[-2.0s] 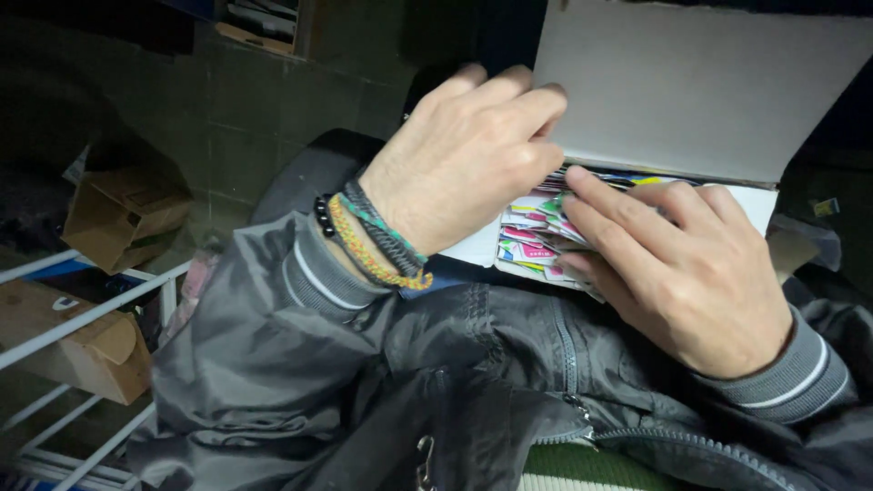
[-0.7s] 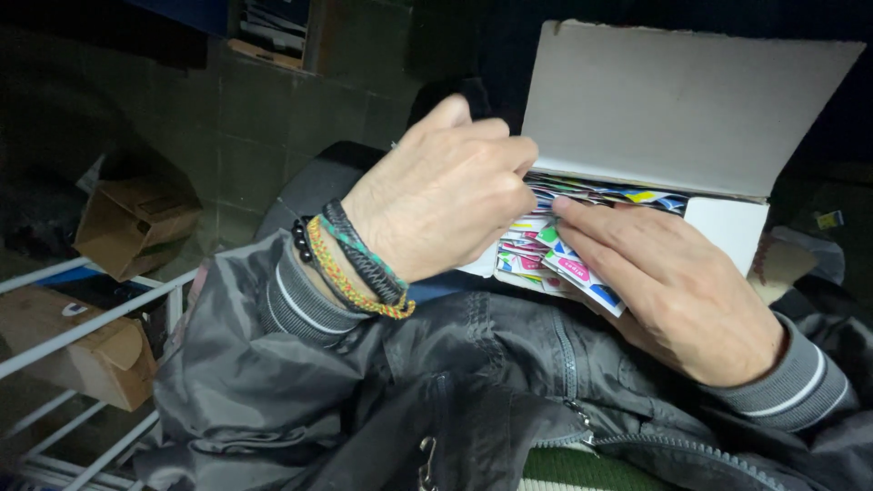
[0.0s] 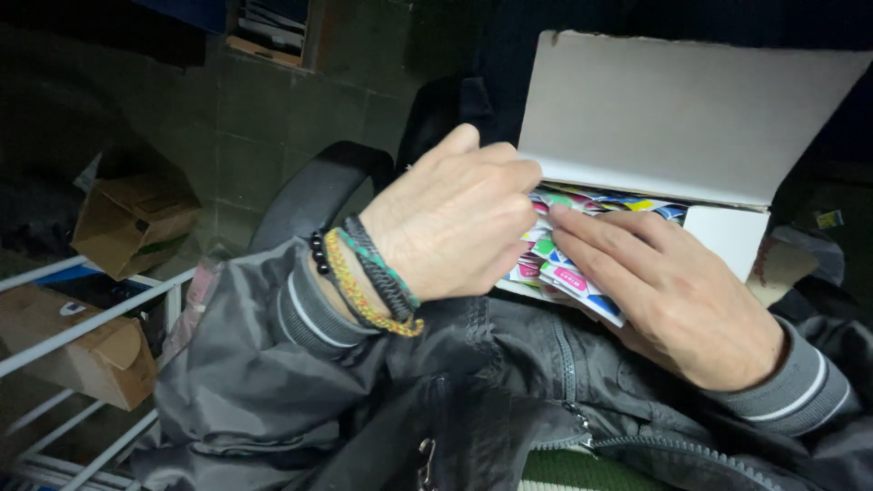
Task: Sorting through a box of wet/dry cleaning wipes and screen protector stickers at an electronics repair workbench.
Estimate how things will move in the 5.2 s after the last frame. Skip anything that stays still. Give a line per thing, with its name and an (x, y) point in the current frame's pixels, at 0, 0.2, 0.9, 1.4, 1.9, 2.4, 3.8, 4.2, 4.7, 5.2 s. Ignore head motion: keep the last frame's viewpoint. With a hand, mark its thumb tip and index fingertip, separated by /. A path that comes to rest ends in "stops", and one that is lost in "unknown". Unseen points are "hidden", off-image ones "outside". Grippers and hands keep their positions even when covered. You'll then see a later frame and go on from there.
white cardboard box of wipes: (634, 199) (634, 199) (628, 203) (628, 203) (625, 202) (619, 209) (619, 203) (634, 197) stops
left hand: (518, 233)/(499, 226) (515, 200)/(518, 199) (493, 237)/(477, 238) (514, 218)/(504, 212) (504, 234)/(486, 232) (527, 249)/(517, 247) (599, 327)/(649, 231) (666, 223)/(641, 211) (626, 243)/(607, 262) (624, 238)/(604, 251)
right hand: (606, 296)/(559, 224) (601, 293)/(559, 233) (595, 293)/(555, 244) (608, 302)/(551, 236) (605, 279)/(575, 230) (600, 299)/(567, 245) (632, 319)/(651, 260) (731, 289)/(758, 276) (714, 261)/(709, 222) (734, 261)/(731, 218)

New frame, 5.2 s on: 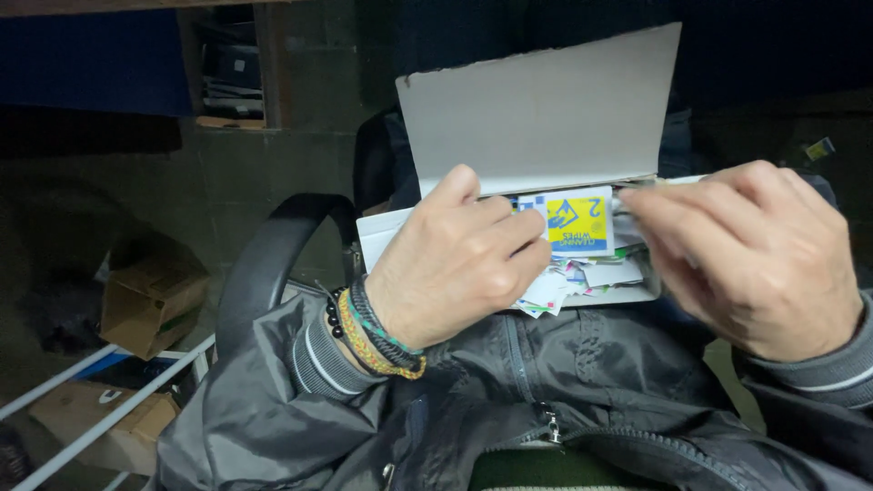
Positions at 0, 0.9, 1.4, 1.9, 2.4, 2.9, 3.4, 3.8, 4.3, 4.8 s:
white cardboard box of wipes: (539, 191) (540, 200) (546, 206) (547, 203) (548, 200) (547, 195) (539, 194) (543, 208) (534, 184) (519, 180)
yellow and blue wipe packet: (570, 222) (557, 281) (557, 291) (553, 284) hidden hidden hidden hidden hidden hidden
yellow and blue wipe packet: hidden (562, 225) (553, 236) (552, 228) (558, 280) (555, 282) (589, 255) (587, 276) hidden hidden
left hand: (536, 231)/(519, 248) (549, 259)/(534, 228) (532, 266)/(507, 256) (522, 270)/(495, 248) (519, 218)/(511, 233) (519, 221)/(515, 220) (523, 242)/(521, 222) (529, 267)/(514, 264) (523, 172)/(517, 181) (580, 257)/(602, 242)
right hand: (660, 225)/(640, 186) (578, 310)/(570, 261) (589, 309)/(572, 265) (594, 305)/(579, 263) (604, 315)/(578, 290) (615, 314)/(581, 276) (643, 279)/(605, 249) (640, 297)/(601, 249) (642, 214)/(611, 186) (657, 183)/(648, 167)

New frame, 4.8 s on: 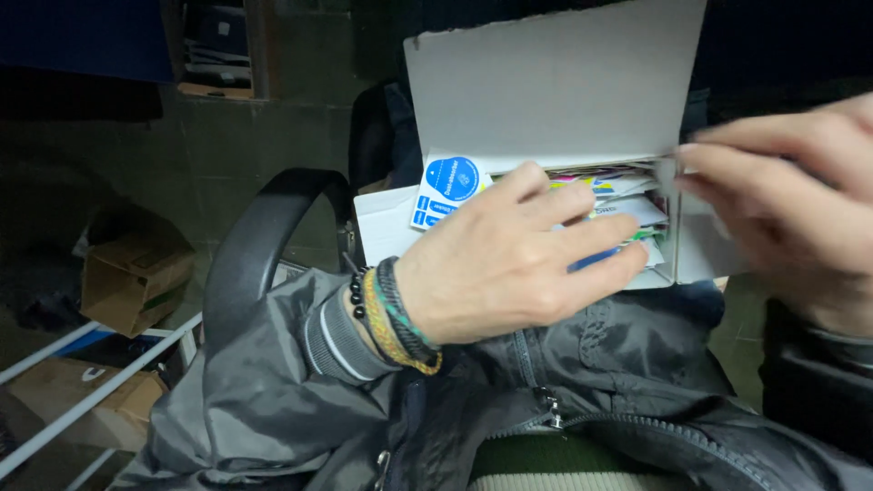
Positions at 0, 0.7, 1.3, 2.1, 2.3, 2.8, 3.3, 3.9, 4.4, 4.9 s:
white cardboard box of wipes: (548, 166) (548, 163) (547, 163) (548, 160) (549, 161) (552, 166) (556, 165) (558, 170) (559, 167) (566, 168)
blue and white sticker sheet: (446, 192) (446, 192) (446, 192) (446, 192) (446, 192) (429, 188) (429, 174) (424, 175) (416, 177) hidden
small blue-tabbed card: (592, 259) (583, 261) (576, 263) (553, 287) (549, 288) (553, 285) (556, 280) (553, 283) (552, 278) (563, 271)
left hand: (609, 252)/(635, 236) (606, 220)/(603, 223) (593, 181)/(585, 190) (571, 229)/(556, 234) (565, 227)/(548, 233) (545, 225)/(531, 230) (539, 239)/(515, 241) (533, 247)/(515, 242) (535, 236)/(512, 234) (548, 253)/(526, 238)
right hand: (687, 177)/(680, 159) (675, 226)/(649, 197) (640, 277)/(621, 257) (672, 224)/(649, 195) (657, 241)/(638, 211) (641, 279)/(635, 253) (640, 237)/(622, 203) (613, 232)/(589, 202) (648, 263)/(624, 240) outside

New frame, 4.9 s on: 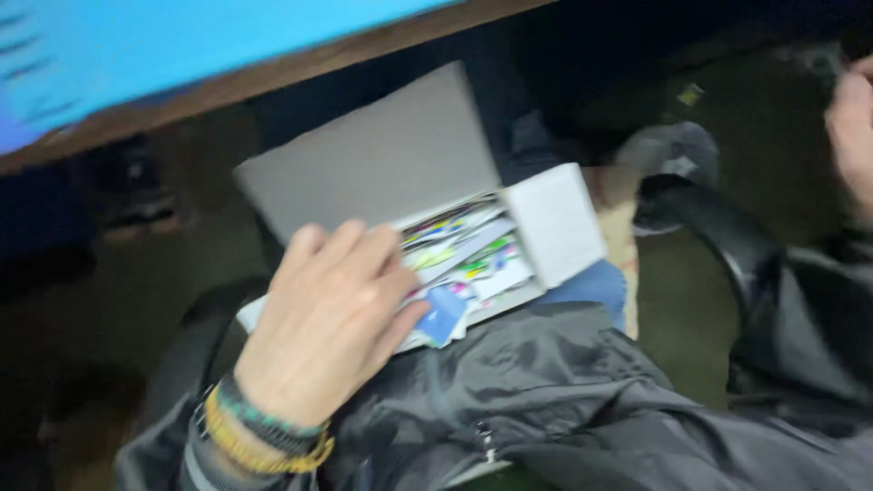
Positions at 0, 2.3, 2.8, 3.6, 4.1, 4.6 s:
white cardboard box of wipes: (409, 225) (373, 237) (373, 237) (388, 222) (382, 221) (371, 225)
left hand: (421, 304)/(397, 299) (351, 295)/(336, 230) (455, 254)/(455, 191) (444, 264)/(433, 261) (444, 249)/(445, 253) (435, 225)/(428, 235)

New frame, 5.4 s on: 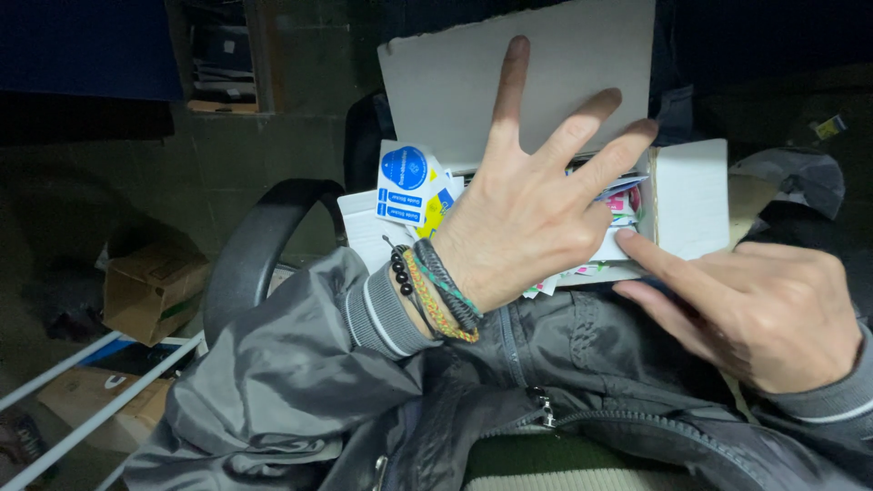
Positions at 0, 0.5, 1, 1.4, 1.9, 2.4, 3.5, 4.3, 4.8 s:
white cardboard box of wipes: (529, 155) (531, 154) (529, 154) (531, 151) (537, 150) (544, 155) (506, 170) (508, 175) (525, 172)
blue and white sticker sheet: (402, 183) (402, 183) (402, 183) (402, 183) (402, 183) hidden (381, 169) (381, 168) (394, 163)
pink and green wipe packet: hidden hidden hidden hidden hidden hidden hidden (498, 272) (525, 274)
left hand: (592, 189)/(585, 203) (612, 179)/(597, 194) (591, 210)/(611, 209) (588, 193)/(594, 200) (584, 163)/(589, 178) (536, 196)/(537, 188) (500, 199)/(506, 192) (499, 205)/(509, 192) (514, 222)/(537, 192)
right hand: (641, 279)/(635, 232) (635, 281)/(625, 226) (654, 277)/(648, 252) (651, 281)/(647, 245) (637, 280)/(627, 241) (659, 258)/(643, 238) (557, 267)/(541, 245) (571, 260)/(553, 253) (579, 272)/(564, 263)

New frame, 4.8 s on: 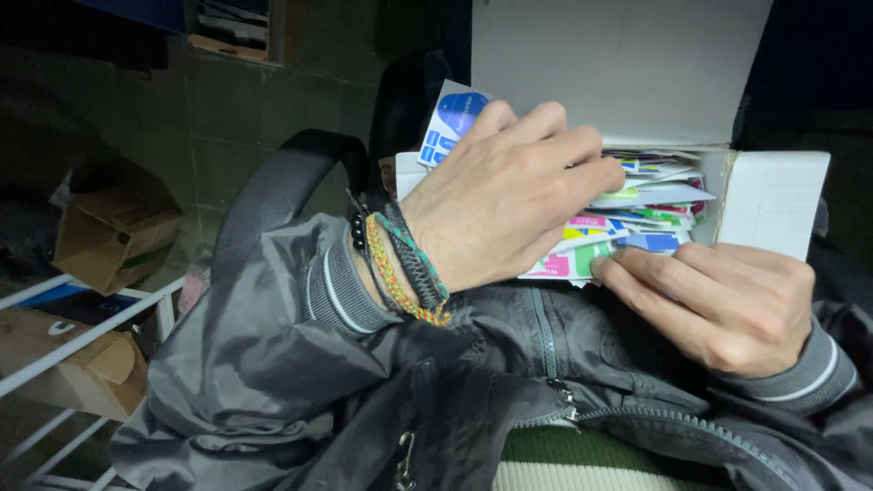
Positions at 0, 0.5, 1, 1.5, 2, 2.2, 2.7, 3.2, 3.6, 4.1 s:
white cardboard box of wipes: (603, 153) (604, 150) (603, 146) (602, 146) (596, 139) (597, 137) (596, 138) (597, 137) (597, 135) (594, 146)
blue and white sticker sheet: (452, 123) (458, 119) (454, 112) (458, 119) (444, 116) (440, 108) (437, 112) (431, 104) hidden hidden
pink and green wipe packet: (567, 263) (577, 258) (572, 256) (597, 234) hidden hidden hidden hidden hidden hidden
left hand: (575, 206)/(610, 177) (567, 212)/(569, 216) (575, 183)/(566, 181) (571, 199)/(569, 207) (582, 170)/(603, 156) (578, 161)/(598, 147) (585, 159)/(594, 139) (566, 160)/(592, 131) (560, 173)/(590, 160) (607, 253)/(637, 212)
right hand: (626, 269)/(613, 257) (636, 280)/(618, 262) (633, 281)/(618, 261) (652, 252)/(638, 228) (633, 194)/(646, 184) (614, 240)/(625, 223) (624, 192)/(638, 181) (620, 228)/(616, 202) (602, 251)/(588, 225) (626, 275)/(615, 243)

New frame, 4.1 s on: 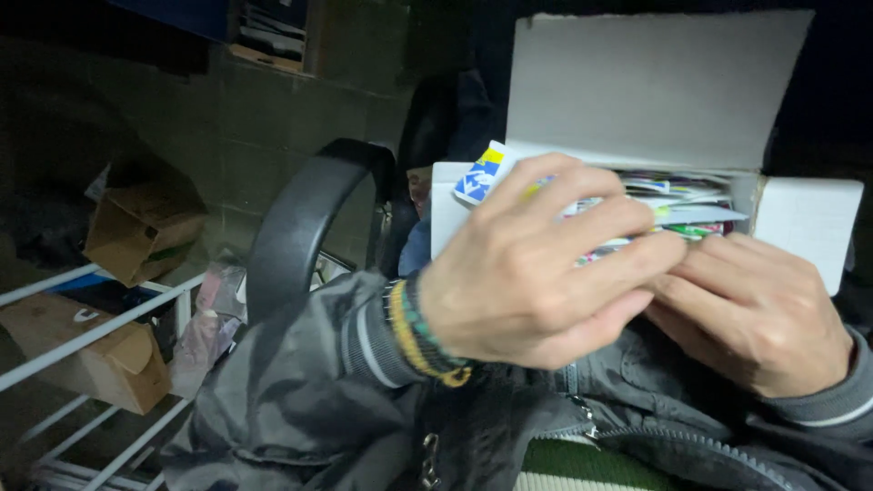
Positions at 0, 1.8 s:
white cardboard box of wipes: (630, 172) (651, 192)
left hand: (642, 280)/(678, 243) (533, 262)/(572, 238)
right hand: (654, 301)/(646, 269) outside/(834, 291)

